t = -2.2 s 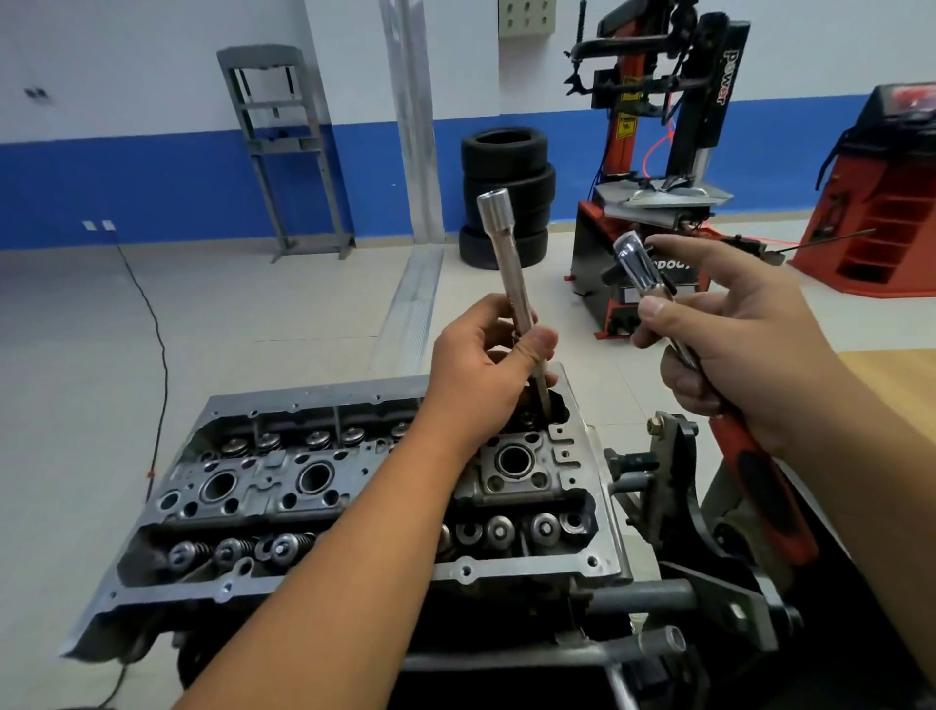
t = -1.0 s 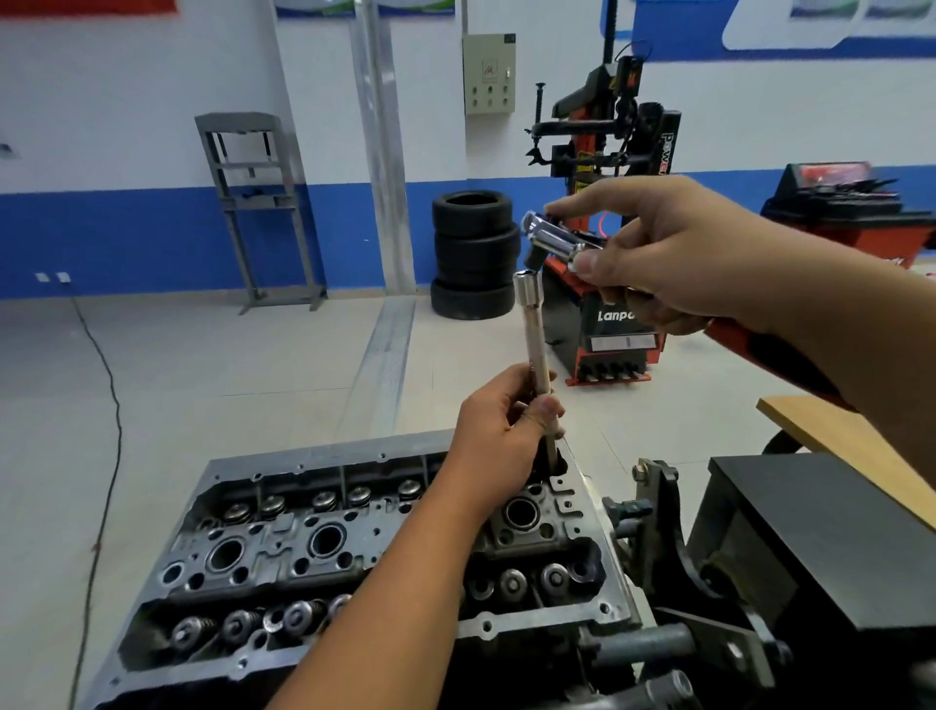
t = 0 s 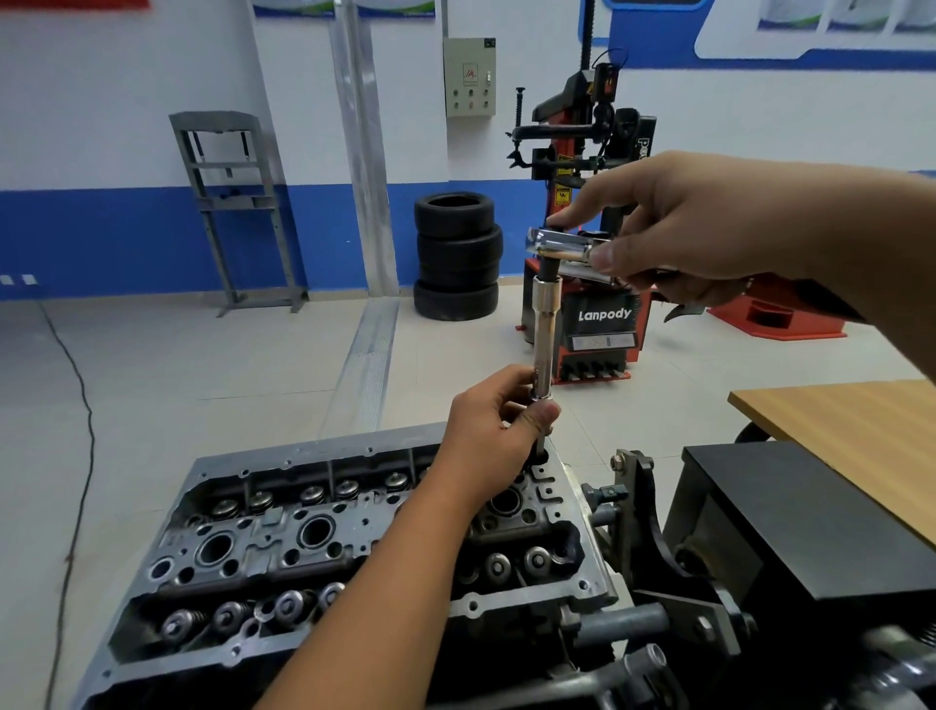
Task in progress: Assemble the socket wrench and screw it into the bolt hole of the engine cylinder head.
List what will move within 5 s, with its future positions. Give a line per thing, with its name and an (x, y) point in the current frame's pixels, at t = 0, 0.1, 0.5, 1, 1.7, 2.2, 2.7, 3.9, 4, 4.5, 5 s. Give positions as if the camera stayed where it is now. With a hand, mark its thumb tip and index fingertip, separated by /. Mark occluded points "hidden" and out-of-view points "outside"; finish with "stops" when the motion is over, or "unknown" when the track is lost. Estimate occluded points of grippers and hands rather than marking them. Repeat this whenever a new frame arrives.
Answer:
ratchet wrench with red and black handle: (702, 278) (704, 276) (709, 268) (765, 308) (768, 305) (741, 327) (773, 280) (636, 263) (624, 259) (591, 268) (693, 266)
steel socket extension bar: (544, 366) (545, 367) (548, 376) (556, 372) (561, 377) (560, 385) (550, 379) (547, 369) (536, 366) (532, 363) (533, 372)
left hand: (556, 398)/(564, 379) (556, 398)/(566, 380) (555, 400)/(566, 390) (589, 310)/(584, 333) (590, 305)/(587, 329) (585, 295)/(580, 321) (585, 308)/(581, 336) (586, 317)/(584, 344) (562, 307)/(571, 334) (539, 314)/(556, 335) (543, 330)/(559, 350)
right hand: (586, 244)/(553, 213) (588, 248)/(552, 217) (586, 253)/(554, 236) (598, 269)/(583, 240) (601, 271)/(584, 239) (603, 279)/(601, 253) (604, 276)/(574, 252) (541, 247)/(590, 272) (506, 249)/(570, 271) (521, 210)/(559, 263) (531, 227)/(600, 272)

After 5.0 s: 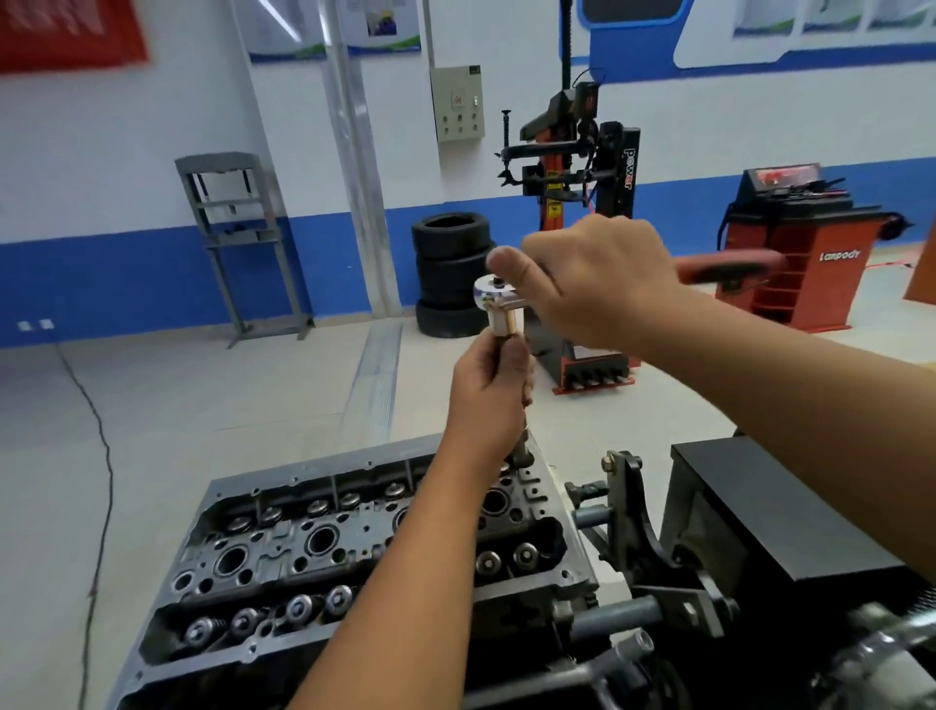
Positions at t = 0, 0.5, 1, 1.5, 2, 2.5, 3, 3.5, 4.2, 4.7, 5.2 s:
ratchet wrench with red and black handle: (636, 278) (657, 294) (644, 296) (649, 305) (649, 314) (661, 306) (645, 303) (657, 303) (667, 300) (638, 329) (634, 344)
left hand: (518, 342)/(534, 359) (517, 351)/(537, 346) (518, 360)/(516, 339) (530, 354)/(527, 339) (521, 337)/(523, 335) (525, 349)/(525, 327) (525, 355)/(523, 342) (534, 364)/(530, 356) (527, 374)/(531, 358) (517, 350)/(525, 338) (527, 354)/(529, 338)
right hand: (490, 255)/(562, 287) (566, 317)/(562, 289) (574, 313)/(560, 293) (556, 329)/(568, 316) (562, 332)/(568, 315) (577, 331)/(582, 308) (575, 328)/(576, 308) (563, 326)/(573, 302) (568, 332)/(576, 309) (538, 342)/(570, 331) (542, 339)/(583, 319)

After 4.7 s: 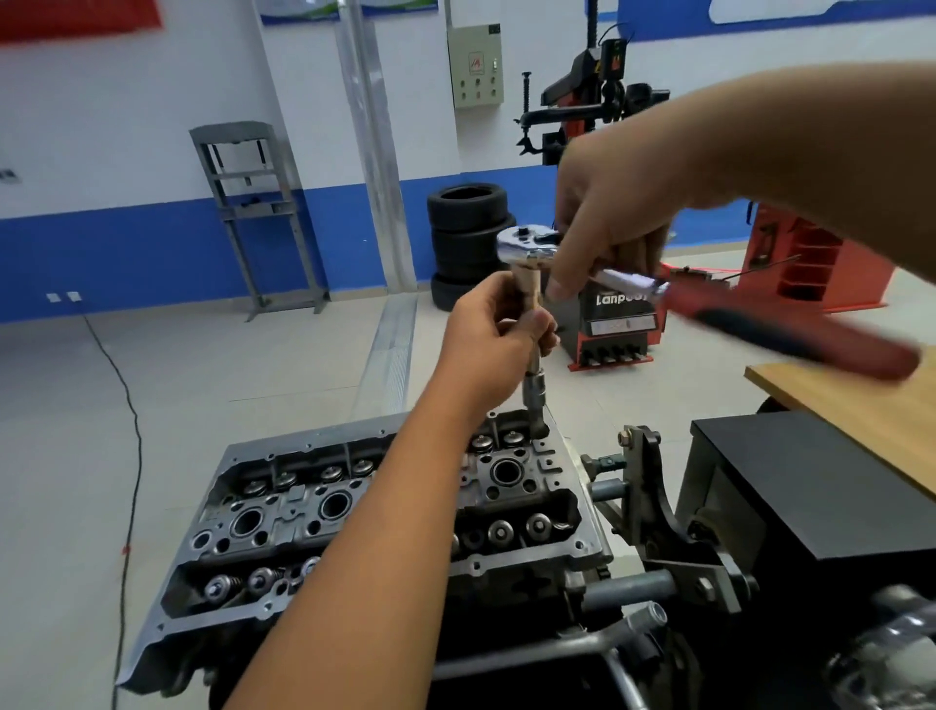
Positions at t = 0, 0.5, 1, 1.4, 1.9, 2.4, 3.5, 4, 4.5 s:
ratchet wrench with red and black handle: (665, 293) (662, 306) (666, 280) (635, 232) (679, 238) (700, 223) (718, 237) (797, 235) (852, 484)
steel socket extension bar: (532, 344) (534, 348) (526, 348) (519, 344) (532, 343) (526, 342) (529, 340) (535, 340) (512, 343)
left hand: (534, 318)/(542, 304) (544, 322)/(547, 304) (536, 328)/(533, 309) (529, 334)/(528, 322) (546, 326)/(547, 323) (528, 323)/(538, 310) (532, 298)/(561, 303) (543, 334)/(563, 325) (511, 336)/(533, 320)
right hand: (556, 307)/(591, 295) (561, 304)/(606, 283) (572, 297)/(598, 280) (553, 251)/(572, 241) (551, 276)/(563, 236) (529, 247)/(541, 230) (532, 252)/(548, 223) (655, 182)/(660, 164) (773, 391)/(788, 411)

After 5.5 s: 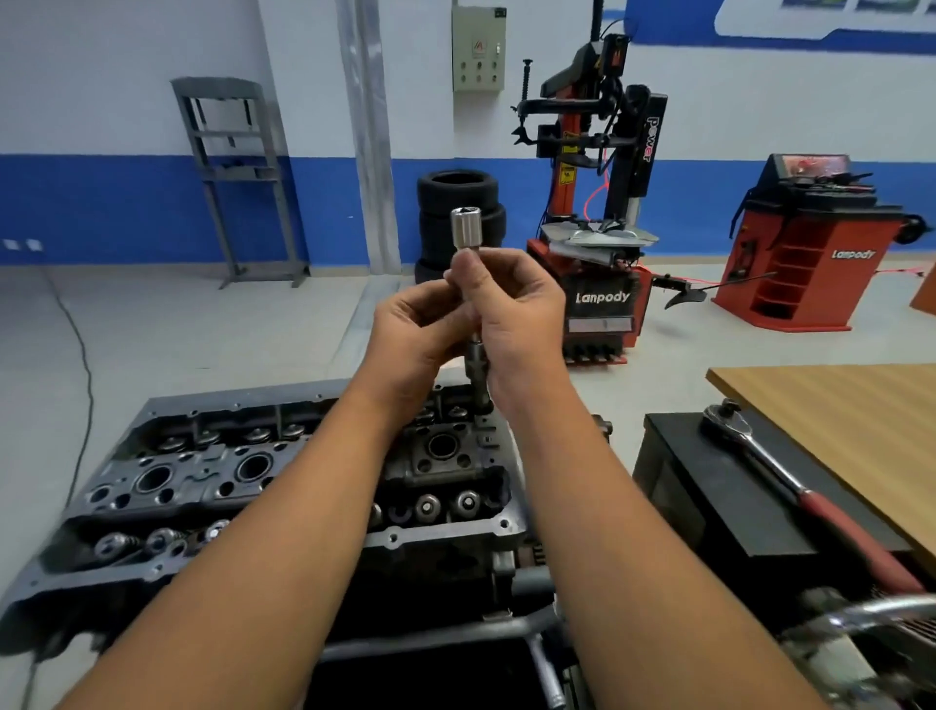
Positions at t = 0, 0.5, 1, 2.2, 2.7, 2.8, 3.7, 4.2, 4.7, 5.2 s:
left hand: (481, 295)/(487, 280) (477, 337)/(493, 310) (486, 347)/(486, 331) (482, 350)/(502, 335) (476, 342)/(493, 334) (480, 350)/(484, 334) (477, 339)/(489, 320) (473, 336)/(491, 322) (458, 315)/(493, 326) (477, 339)/(489, 329)
right hand: (450, 259)/(460, 259) (449, 274)/(458, 286) (464, 283)/(478, 306) (493, 283)/(459, 305) (487, 281)/(461, 304) (463, 279)/(468, 299) (456, 280)/(469, 294) (456, 286)/(457, 299) (449, 283)/(466, 312) (459, 278)/(467, 300)

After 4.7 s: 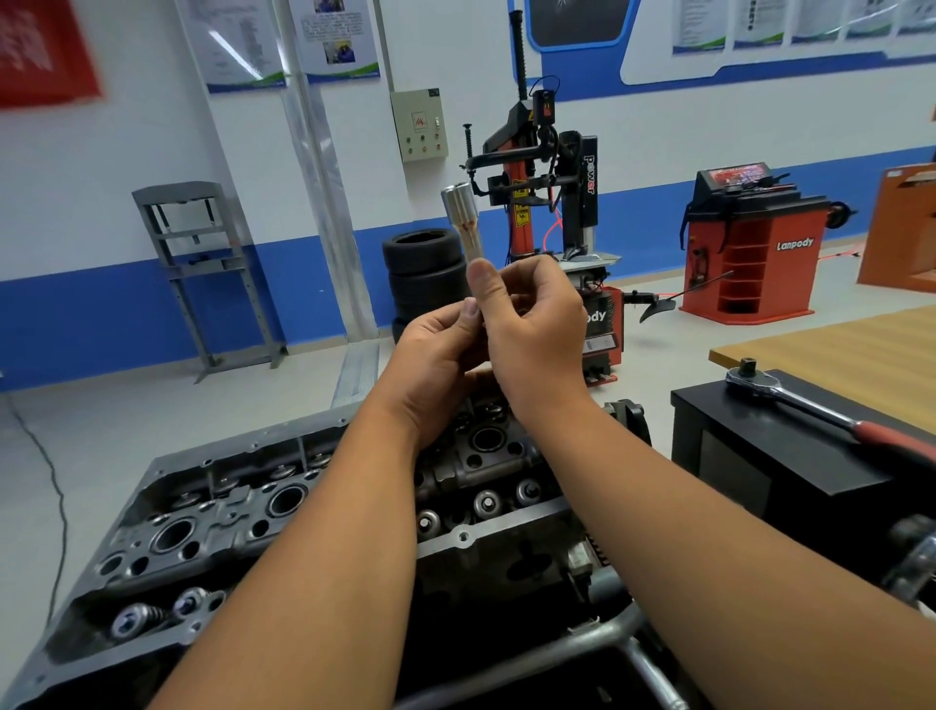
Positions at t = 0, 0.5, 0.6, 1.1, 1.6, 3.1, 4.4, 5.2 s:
left hand: (481, 300)/(517, 307) (503, 321)/(514, 309) (500, 320)/(511, 308) (500, 318)/(517, 302) (500, 319)/(516, 302) (496, 335)/(504, 305) (501, 323)/(506, 307) (494, 316)/(510, 295)
right hand: (472, 260)/(491, 289) (481, 254)/(488, 280) (473, 260)/(490, 283) (488, 257)/(488, 278) (501, 254)/(480, 281) (509, 256)/(489, 286) (485, 252)/(482, 285) (485, 255)/(476, 292)

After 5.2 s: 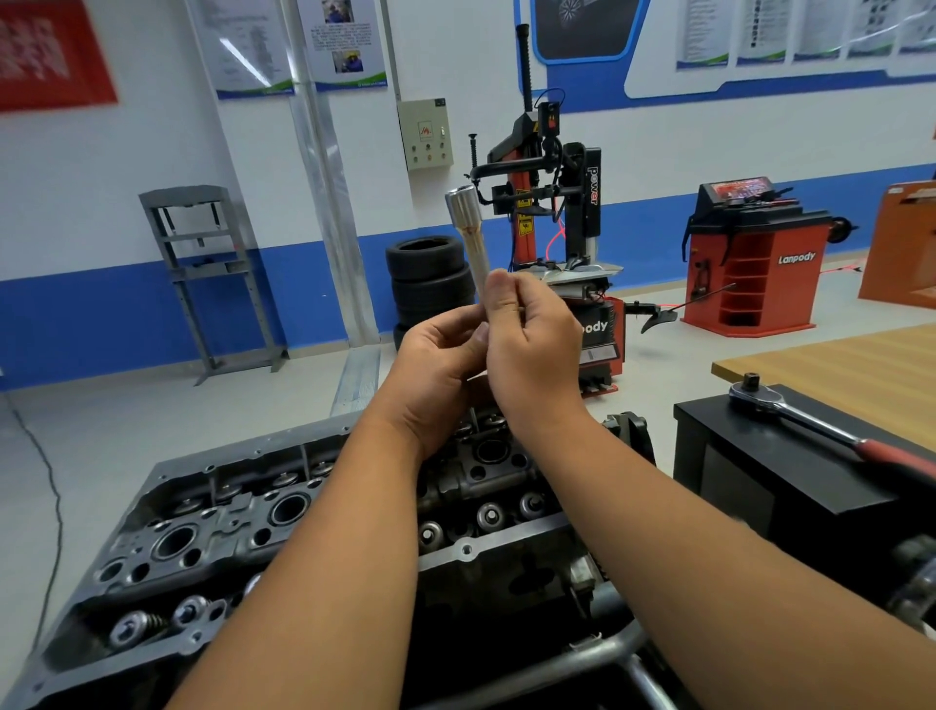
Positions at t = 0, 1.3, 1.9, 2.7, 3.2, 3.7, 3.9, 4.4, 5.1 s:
steel socket extension bar: (481, 287) (484, 287) (486, 286) (497, 284) (497, 285) (508, 282) (495, 285) (492, 284) (500, 282)
left hand: (501, 327)/(516, 307) (508, 342)/(508, 318) (513, 341)/(519, 323) (510, 344)/(531, 338) (510, 341)/(534, 337) (496, 325)/(516, 314) (505, 338)/(517, 317) (512, 351)/(515, 330) (504, 337)/(520, 320)
right hand: (493, 267)/(483, 304) (486, 265)/(494, 292) (480, 266)/(497, 297) (512, 271)/(494, 296) (510, 265)/(500, 289) (520, 266)/(504, 292) (487, 267)/(493, 296) (485, 272)/(491, 298) (515, 267)/(492, 302)

